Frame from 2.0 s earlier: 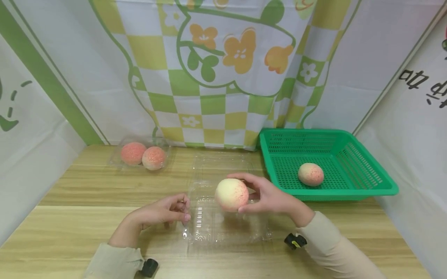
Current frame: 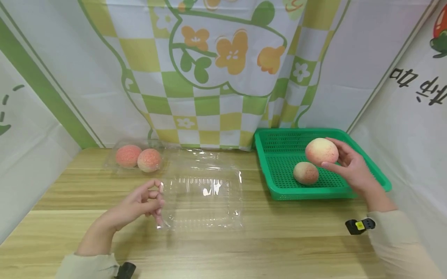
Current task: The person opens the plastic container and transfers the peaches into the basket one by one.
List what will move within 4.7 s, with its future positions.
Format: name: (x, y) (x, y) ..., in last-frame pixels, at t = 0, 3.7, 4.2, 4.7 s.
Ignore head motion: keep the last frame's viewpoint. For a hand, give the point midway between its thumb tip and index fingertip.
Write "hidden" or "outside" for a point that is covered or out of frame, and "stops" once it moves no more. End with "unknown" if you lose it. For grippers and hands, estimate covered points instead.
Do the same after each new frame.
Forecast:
pale yellow peach: (322, 152) (329, 175) (333, 176) (333, 176)
large clear plastic clamshell container: (201, 190) hidden (101, 211) (101, 211)
right hand: (315, 151) (319, 164) (312, 138) (272, 123)

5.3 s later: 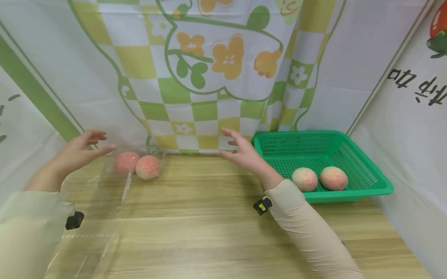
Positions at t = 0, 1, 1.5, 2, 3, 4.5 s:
small clear plastic clamshell container: (135, 163) (135, 163) (146, 163) (152, 161) (169, 160) (203, 173)
reddish-pink peach: (126, 164) (126, 164) (136, 164) (143, 163) (157, 164) (190, 178)
speckled pink and cream peach: (147, 167) (147, 167) (157, 168) (164, 167) (180, 165) (215, 178)
left hand: (107, 139) (117, 147) (125, 152) (132, 154) (145, 154) (177, 166)
right hand: (214, 140) (160, 165) (163, 167) (170, 166) (186, 163) (222, 175)

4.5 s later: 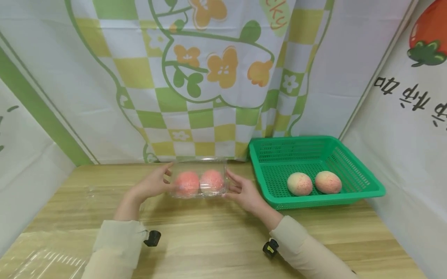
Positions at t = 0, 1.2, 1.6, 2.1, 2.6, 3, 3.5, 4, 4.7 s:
small clear plastic clamshell container: (200, 179) (207, 201) stops
reddish-pink peach: (187, 184) (195, 205) (194, 207) (188, 205) stops
speckled pink and cream peach: (212, 183) (220, 203) (220, 205) (213, 201) stops
left hand: (174, 172) (179, 195) (178, 198) (172, 209) (173, 217) (174, 218) stops
right hand: (219, 180) (229, 202) (229, 203) (210, 192) (182, 206) (184, 209) (184, 205) (183, 206) (196, 202)

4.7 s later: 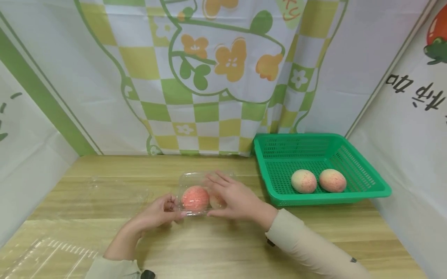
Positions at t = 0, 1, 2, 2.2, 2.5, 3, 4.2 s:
small clear plastic clamshell container: (207, 195) (207, 195) (204, 194) (204, 194) (203, 194) (203, 192) (203, 184)
right hand: (199, 196) (217, 193) (219, 193) (218, 193) (217, 191) (216, 179) (219, 145)

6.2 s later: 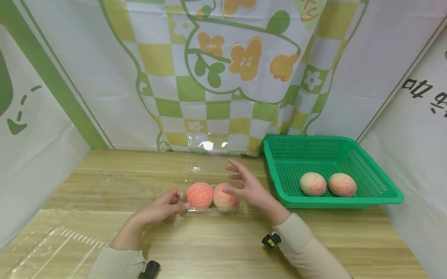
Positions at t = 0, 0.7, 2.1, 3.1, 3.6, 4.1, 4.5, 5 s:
speckled pink and cream peach: (226, 197) (225, 196) (224, 195) (224, 192) (225, 189) (227, 187) (233, 182) (252, 172)
right hand: (219, 173) (215, 188) (214, 193) (214, 189) (216, 187) (219, 185) (224, 179) (244, 170)

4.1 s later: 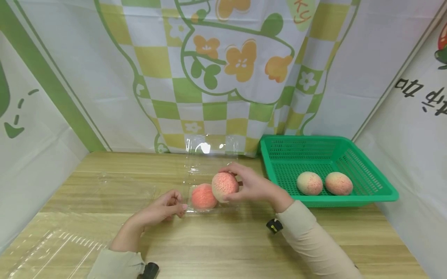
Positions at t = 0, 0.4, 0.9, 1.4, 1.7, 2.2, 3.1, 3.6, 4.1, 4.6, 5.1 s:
speckled pink and cream peach: (225, 187) (231, 182) (249, 171) (270, 168) (280, 168) (291, 172) (288, 183) (288, 188) stops
right hand: (216, 185) (222, 179) (241, 170) (262, 164) (272, 164) (282, 167) (278, 179) (277, 184) (277, 184) (279, 171) (275, 154)

